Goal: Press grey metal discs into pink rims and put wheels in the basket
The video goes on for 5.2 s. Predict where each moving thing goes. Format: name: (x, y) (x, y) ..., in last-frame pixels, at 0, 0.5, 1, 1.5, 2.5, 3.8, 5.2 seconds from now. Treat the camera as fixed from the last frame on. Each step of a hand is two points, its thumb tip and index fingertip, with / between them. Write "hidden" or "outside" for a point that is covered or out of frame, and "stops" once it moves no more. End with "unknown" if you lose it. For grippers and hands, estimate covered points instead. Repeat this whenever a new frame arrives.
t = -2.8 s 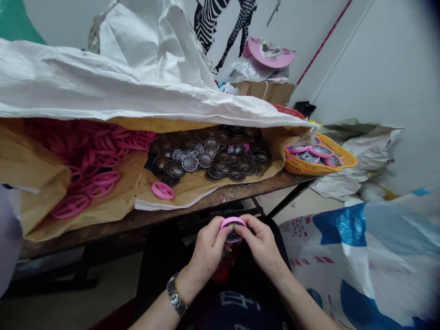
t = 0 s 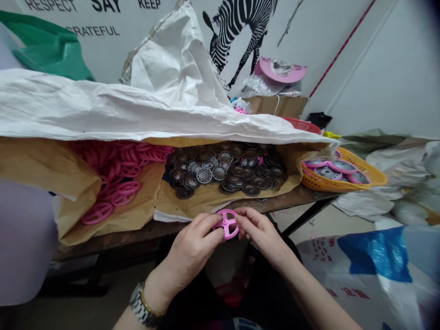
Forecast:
pink spoked rim: (226, 224) (206, 220) (202, 223) (205, 222) (224, 237) (236, 236) (348, 153)
grey metal disc: hidden hidden (204, 176) (215, 183) (234, 233) (236, 240) hidden
left hand: (221, 235)/(229, 232) (207, 218)/(206, 215) (202, 221)/(202, 219) (203, 224)/(204, 224) (219, 242)/(223, 220) (235, 237)/(238, 236) (216, 242)/(224, 229)
right hand: (235, 215)/(230, 215) (217, 202)/(213, 204) (204, 175)/(208, 171) (218, 182)/(219, 182) (235, 235)/(229, 223) (239, 236)/(238, 239) (355, 153)/(358, 148)

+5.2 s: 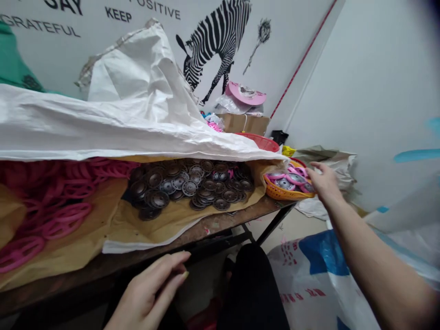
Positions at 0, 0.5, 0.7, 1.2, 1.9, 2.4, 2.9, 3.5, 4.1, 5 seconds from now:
pink spoked rim: hidden hidden hidden hidden (96, 210) (128, 224) (167, 255) (184, 255) (197, 255) (301, 185)
grey metal disc: hidden hidden hidden hidden (194, 214) (198, 229) (186, 245) (185, 260) (197, 258) (301, 185)
left hand: (178, 274)/(189, 256) (152, 247)/(159, 234) (137, 252)/(146, 238) (74, 226)/(69, 213) (83, 214)/(91, 206) (105, 231)/(124, 223) (165, 258)/(170, 254) (181, 262)/(188, 253) (198, 265)/(200, 248) (181, 267)/(189, 244)
right hand: (304, 168)/(305, 164) (213, 197)/(210, 192) (189, 197)/(193, 185) (190, 191)/(192, 191) (195, 210)/(199, 214) (201, 225)/(202, 225) (192, 238)/(188, 240) (189, 252)/(185, 246) (198, 254)/(200, 254) (300, 180)/(300, 180)

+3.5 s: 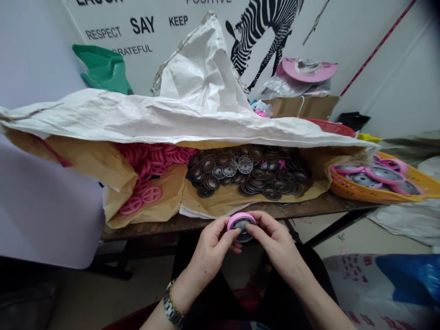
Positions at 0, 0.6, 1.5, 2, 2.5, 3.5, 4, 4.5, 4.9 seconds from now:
pink spoked rim: (241, 225) (251, 229) (395, 178) hidden hidden hidden hidden hidden hidden
grey metal disc: (242, 229) (251, 231) (393, 178) hidden hidden hidden hidden hidden hidden
pink spoked rim: hidden hidden hidden hidden hidden (185, 198) (210, 203) (235, 216) (239, 223)
grey metal disc: hidden hidden hidden hidden hidden (214, 184) (234, 196) (245, 214) (240, 224)
left hand: (239, 229)/(243, 225) (252, 237)/(252, 224) (239, 234)/(244, 218) (163, 191)/(161, 182) unknown
right hand: (246, 223)/(241, 219) (254, 227)/(254, 229) (394, 172)/(393, 172) unknown

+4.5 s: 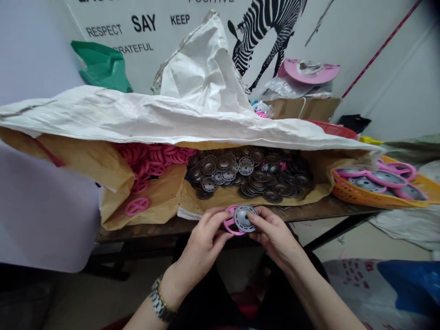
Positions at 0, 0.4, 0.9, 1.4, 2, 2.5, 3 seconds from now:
pink spoked rim: (234, 220) (239, 227) (246, 233) (249, 235) (388, 185) (386, 157) hidden
grey metal disc: (245, 218) (239, 228) (246, 239) (249, 235) (388, 185) hidden hidden
left hand: (229, 231)/(232, 216) (238, 229)/(239, 221) (243, 231)/(245, 239) (249, 240)/(250, 229) (248, 245)/(254, 231) (234, 240)/(244, 230) (188, 200)/(188, 187)
right hand: (248, 213)/(249, 216) (242, 224)/(243, 216) (248, 231)/(247, 235) (252, 235)/(250, 234) (388, 185)/(395, 177) (381, 154)/(380, 150) (281, 179)/(272, 174)

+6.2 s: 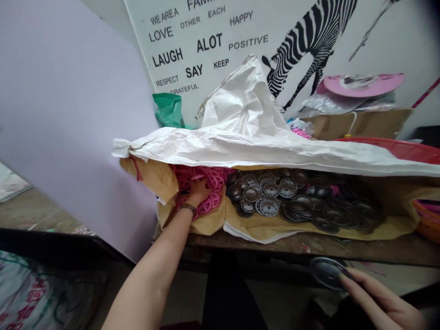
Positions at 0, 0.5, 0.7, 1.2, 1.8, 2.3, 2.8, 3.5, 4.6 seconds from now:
grey metal disc: (330, 273) (344, 284) (343, 286) (341, 289) (343, 288) (323, 249) (328, 271) (333, 290) outside
pink spoked rim: hidden hidden hidden hidden (212, 175) (286, 239) (331, 274) (342, 293) outside
left hand: (213, 187)/(210, 180) (212, 184)/(210, 181) (212, 186)/(208, 184) (206, 176)/(202, 178) (206, 170)/(207, 173) (276, 228)/(272, 233) (319, 262)/(316, 270) (337, 288)/(338, 292) (258, 222)/(259, 211)
right hand: (341, 284)/(334, 272) (364, 299)/(356, 286) (363, 302)/(350, 286) (364, 307)/(348, 291) (364, 305)/(348, 293) (340, 260)/(329, 258) (334, 278)/(323, 253) (349, 294)/(340, 293) outside

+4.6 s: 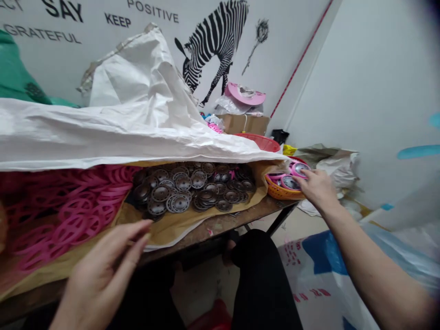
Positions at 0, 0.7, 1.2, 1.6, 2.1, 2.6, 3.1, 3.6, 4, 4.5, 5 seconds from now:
pink spoked rim: hidden hidden hidden (62, 212) (178, 234) (194, 244) (200, 252) (207, 253) (207, 250) (214, 252) (217, 250)
grey metal disc: hidden hidden (234, 195) (236, 185) (216, 221) (209, 237) (216, 244) (215, 245) (208, 255) (215, 260) (217, 253)
right hand: (296, 175)/(298, 173) (235, 199)/(236, 191) (236, 191)/(238, 190) (240, 183)/(244, 185) (215, 219)/(220, 208) (209, 233)/(212, 234) (218, 239)/(215, 236) (217, 240)/(219, 240) (212, 252)/(209, 242) (218, 250)/(215, 254) (221, 252)/(218, 250)

